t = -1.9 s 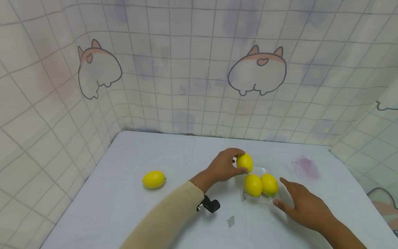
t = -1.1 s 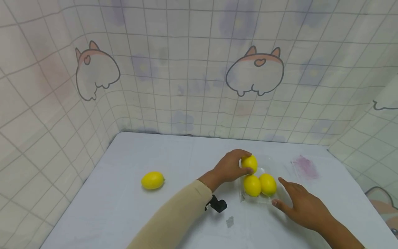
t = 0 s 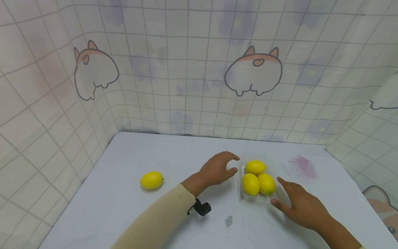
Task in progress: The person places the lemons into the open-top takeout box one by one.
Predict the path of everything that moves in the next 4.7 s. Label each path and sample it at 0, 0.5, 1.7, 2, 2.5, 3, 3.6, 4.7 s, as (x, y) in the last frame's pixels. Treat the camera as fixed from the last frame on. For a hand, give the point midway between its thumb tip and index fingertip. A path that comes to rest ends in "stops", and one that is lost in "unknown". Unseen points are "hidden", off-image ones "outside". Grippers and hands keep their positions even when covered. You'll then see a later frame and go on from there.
left hand: (236, 163) (223, 164) (195, 165) (188, 166) (175, 170) (165, 172) (158, 177) (161, 181)

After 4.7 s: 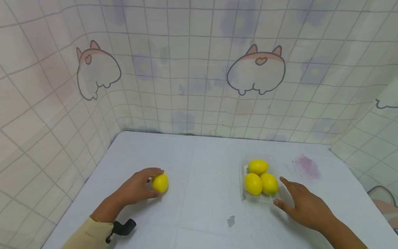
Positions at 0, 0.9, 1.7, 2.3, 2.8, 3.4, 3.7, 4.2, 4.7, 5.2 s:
yellow lemon: (160, 183) (185, 174) (209, 165) (224, 162) (237, 161) (245, 158) (248, 158) (251, 160) (252, 162) (252, 165)
left hand: (163, 181) (188, 172) (209, 164) (224, 162) (237, 160) (245, 158) (247, 158) (251, 159) (251, 159) (252, 163)

